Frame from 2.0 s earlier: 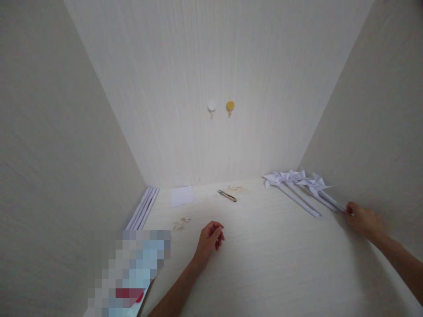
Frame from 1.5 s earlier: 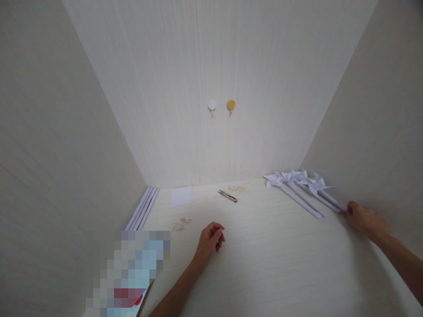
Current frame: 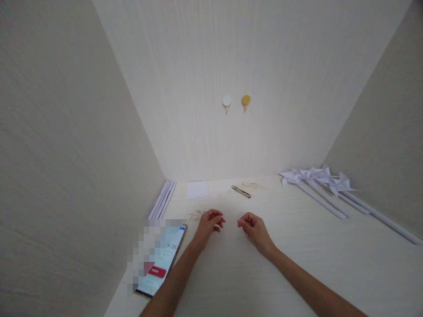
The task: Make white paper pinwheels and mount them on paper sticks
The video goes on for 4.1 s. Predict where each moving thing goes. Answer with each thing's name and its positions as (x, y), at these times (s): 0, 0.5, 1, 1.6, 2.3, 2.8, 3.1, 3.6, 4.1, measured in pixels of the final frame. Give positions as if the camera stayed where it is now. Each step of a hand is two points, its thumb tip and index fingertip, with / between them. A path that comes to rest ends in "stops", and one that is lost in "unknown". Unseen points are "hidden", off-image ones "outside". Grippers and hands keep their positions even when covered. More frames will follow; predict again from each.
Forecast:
left hand: (221, 215)/(221, 216) (198, 196)/(199, 191) (200, 195)/(200, 190) (200, 195)/(199, 190) (198, 193)/(198, 196) stops

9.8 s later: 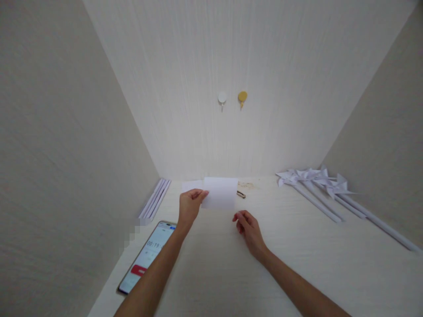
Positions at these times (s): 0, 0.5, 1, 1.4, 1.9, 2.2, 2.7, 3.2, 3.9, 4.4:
white square paper sheet: (219, 193) (225, 219) (226, 218) (228, 227) (229, 222) (227, 216) (227, 207) (226, 205) (230, 218) (229, 214)
left hand: (208, 191)/(207, 197) (212, 215)/(212, 223) (217, 216)/(214, 227) (215, 214)/(215, 223) (216, 231)/(218, 216) (215, 219)/(217, 219) (216, 212)/(218, 217) (214, 209)/(215, 214) (218, 211)/(216, 205) (228, 213)/(230, 216)
right hand: (237, 213)/(236, 219) (235, 217)/(238, 225) (238, 213)/(242, 220) (236, 214)/(236, 209) (238, 211)/(240, 214) (239, 220)/(237, 210) (241, 207)/(239, 212) (239, 207)/(240, 215) (233, 217)/(234, 219) (226, 223)/(228, 222)

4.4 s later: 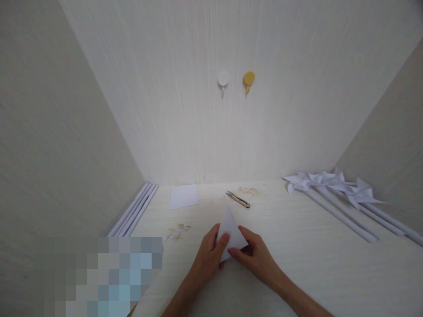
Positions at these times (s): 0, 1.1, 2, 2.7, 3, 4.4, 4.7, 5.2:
white square paper sheet: (231, 233) (246, 247) (245, 246) (246, 247) (244, 247) (241, 238) (239, 237) (232, 235)
left hand: (230, 232)/(232, 235) (244, 259)/(244, 245) (243, 258)/(243, 245) (244, 259)/(244, 246) (243, 257)/(242, 245) (222, 234)/(226, 225) (217, 230)/(221, 234) (211, 222)/(219, 226)
right hand: (228, 250)/(230, 245) (250, 223)/(247, 222) (250, 222)/(249, 224) (254, 218)/(249, 224) (248, 223)/(244, 227) (253, 214)/(250, 218) (251, 215)/(246, 219) (243, 229)/(240, 217)

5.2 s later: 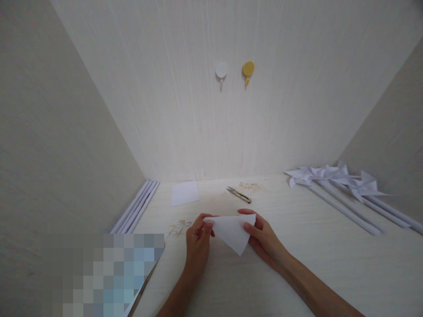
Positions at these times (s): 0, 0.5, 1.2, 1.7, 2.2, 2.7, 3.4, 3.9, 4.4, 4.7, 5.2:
left hand: (212, 218)/(220, 222) (213, 217)/(213, 219) (212, 218)/(205, 233) (207, 215)/(204, 232) (213, 218)/(215, 210) (213, 219)/(216, 215) (211, 217)/(216, 216) stops
right hand: (244, 224)/(241, 213) (237, 227)/(241, 217) (238, 232)/(241, 219) (239, 230)/(243, 218) stops

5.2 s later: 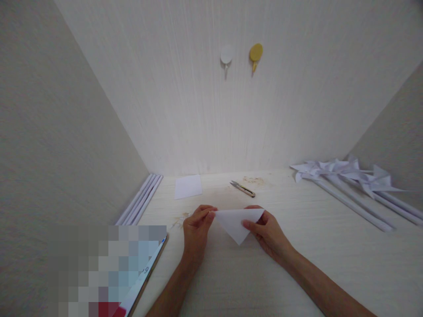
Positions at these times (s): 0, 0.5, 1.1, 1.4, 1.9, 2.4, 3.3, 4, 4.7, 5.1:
white square paper sheet: (237, 223) (237, 222) (236, 223) (237, 222) (236, 222) (236, 222) (227, 219) stops
left hand: (214, 212)/(218, 212) (214, 212)/(217, 212) (207, 208)/(216, 211) (216, 209)/(219, 205) (216, 210)/(221, 211) (213, 208)/(218, 209) (205, 203)/(210, 204) (215, 204)/(218, 200) (209, 201)/(216, 204) (208, 201)/(215, 204)
right hand: (243, 223)/(248, 211) (243, 222)/(248, 211) (243, 222)/(248, 211) (243, 221)/(248, 211) (242, 222)/(248, 212) (241, 222)/(247, 212) (231, 208)/(240, 199) (235, 204)/(238, 204) stops

